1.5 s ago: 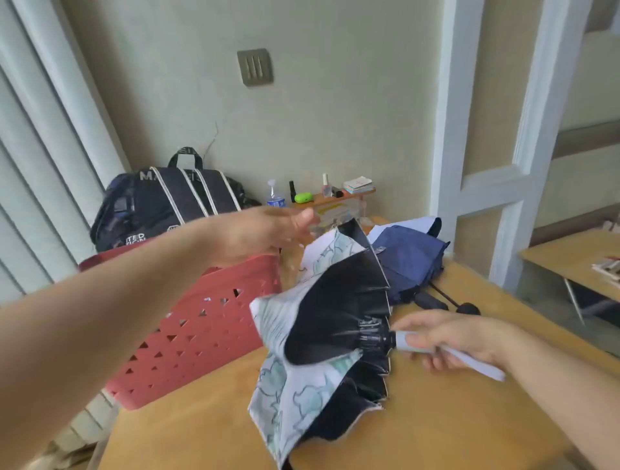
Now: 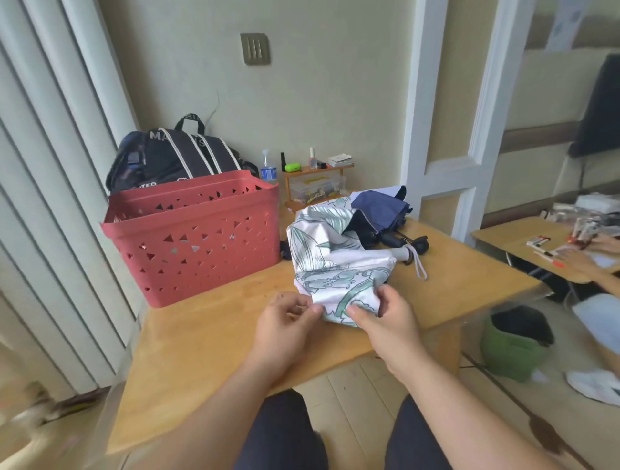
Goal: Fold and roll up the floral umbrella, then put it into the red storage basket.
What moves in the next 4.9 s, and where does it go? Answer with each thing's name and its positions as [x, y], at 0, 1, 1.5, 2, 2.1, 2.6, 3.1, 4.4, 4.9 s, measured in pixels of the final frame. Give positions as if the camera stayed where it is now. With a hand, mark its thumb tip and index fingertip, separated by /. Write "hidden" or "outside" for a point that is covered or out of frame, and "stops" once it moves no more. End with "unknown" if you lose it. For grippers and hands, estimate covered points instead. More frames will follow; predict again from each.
white and green floral umbrella: [336, 260] [341, 265] [339, 273] [336, 272] [337, 271] [337, 268] [338, 270] stops
left hand: [319, 306]/[314, 312] [335, 312]/[320, 327] [321, 306]/[310, 319] [336, 329]/[332, 309] [334, 322]/[325, 304] [316, 293]/[302, 288] [327, 305]/[301, 294] [333, 319]/[324, 307] [347, 336]/[342, 300]
right hand: [350, 309]/[353, 290] [350, 319]/[346, 300] [370, 258]/[370, 272] [366, 267]/[376, 260] [365, 272]/[375, 263] [366, 328]/[375, 324] [369, 311]/[379, 325] [360, 320]/[365, 322] [365, 306]/[360, 298]

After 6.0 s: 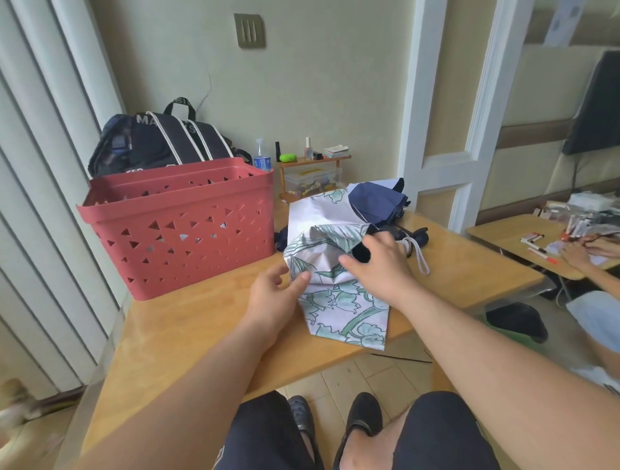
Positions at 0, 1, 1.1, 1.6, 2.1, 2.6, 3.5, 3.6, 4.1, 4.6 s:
left hand: [307, 270]/[293, 262] [310, 302]/[312, 283] [301, 292]/[305, 285] [305, 297]/[305, 295] [320, 311]/[317, 288] [284, 305]/[302, 306] [368, 316]/[359, 282] [369, 315]/[360, 282] [365, 319]/[371, 302] [333, 317]/[329, 287]
right hand: [342, 257]/[356, 251] [378, 293]/[364, 288] [383, 287]/[373, 282] [377, 321]/[380, 316] [375, 318]/[366, 310] [377, 331]/[368, 330] [389, 283]/[391, 291] [387, 281]/[393, 288] [359, 284]/[353, 276] [368, 284]/[368, 277]

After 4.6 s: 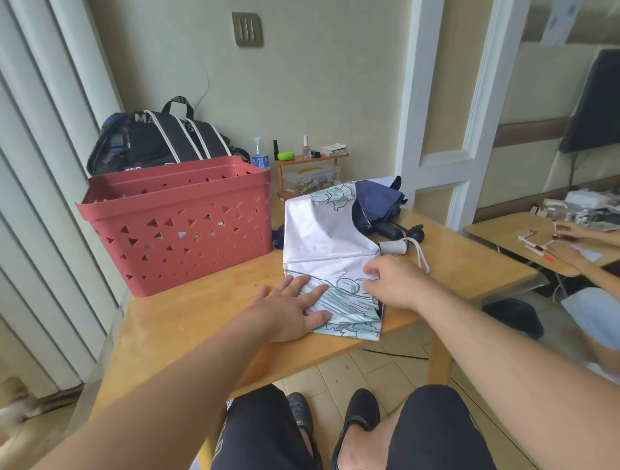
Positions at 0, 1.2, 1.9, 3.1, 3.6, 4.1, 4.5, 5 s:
left hand: [329, 312]/[325, 284] [316, 215]/[282, 185] [305, 273]/[306, 272] [298, 293]/[297, 285] [308, 296]/[310, 284] [307, 293]/[309, 275] [296, 302]/[308, 290] [296, 295]/[302, 276]
right hand: [363, 281]/[364, 274] [336, 313]/[347, 274] [356, 295]/[366, 294] [371, 307]/[365, 299] [368, 312]/[369, 311] [367, 293]/[367, 291] [369, 309]/[347, 298] [367, 310]/[336, 295]

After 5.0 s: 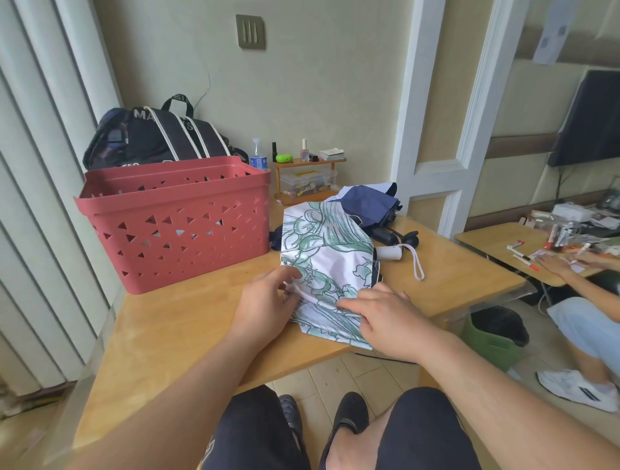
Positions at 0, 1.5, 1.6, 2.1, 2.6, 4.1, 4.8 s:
left hand: [293, 296]/[300, 277] [348, 301]/[345, 275] [347, 305]/[339, 274] [334, 283]/[329, 281] [309, 214]/[295, 191] [298, 284]/[299, 273] [294, 302]/[292, 277]
right hand: [363, 313]/[333, 297] [346, 279]/[350, 254] [343, 295]/[351, 265] [343, 297]/[344, 268] [338, 301]/[344, 265] [357, 291]/[361, 287] [356, 306]/[358, 287]

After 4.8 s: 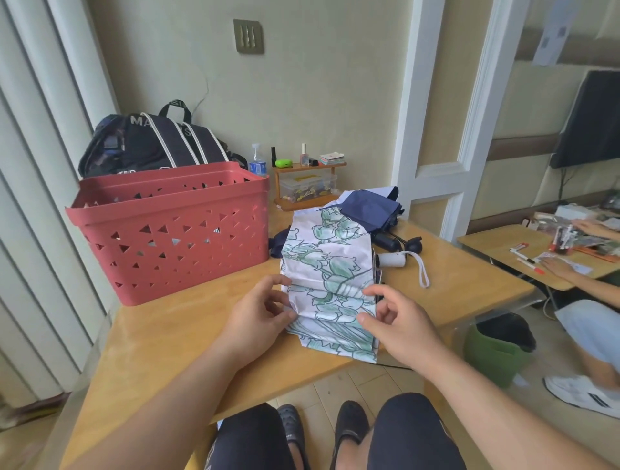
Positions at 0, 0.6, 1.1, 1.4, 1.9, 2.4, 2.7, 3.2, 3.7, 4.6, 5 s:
left hand: [294, 314]/[292, 288] [295, 304]/[295, 269] [299, 292]/[297, 271] [291, 297]/[291, 285] [298, 306]/[293, 274] [293, 300]/[294, 278] [299, 304]/[304, 292] [290, 308]/[295, 308] [298, 309]/[296, 294] stops
right hand: [359, 317]/[361, 297] [369, 300]/[368, 286] [369, 302]/[366, 287] [373, 299]/[371, 289] [374, 298]/[370, 284] [376, 297]/[372, 285] [364, 321]/[363, 297] [369, 326]/[365, 321] [359, 353]/[360, 321] [368, 311]/[366, 310] [371, 314]/[367, 312]

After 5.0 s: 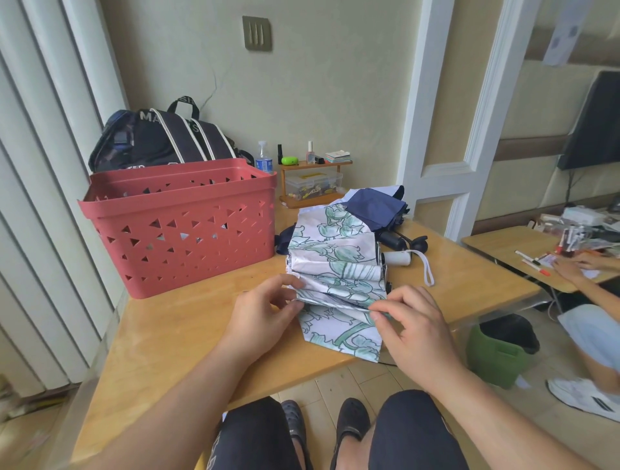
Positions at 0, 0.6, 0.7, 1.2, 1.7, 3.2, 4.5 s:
left hand: [300, 304]/[302, 287] [304, 309]/[295, 282] [305, 311]/[294, 283] [307, 315]/[300, 293] [300, 319]/[299, 316] [324, 341]/[324, 328] [322, 323]/[330, 313]
right hand: [377, 311]/[373, 309] [382, 321]/[379, 317] [381, 320]/[378, 316] [376, 322]/[375, 320] [377, 334]/[377, 332] [357, 355]/[353, 345] [356, 325]/[348, 328]

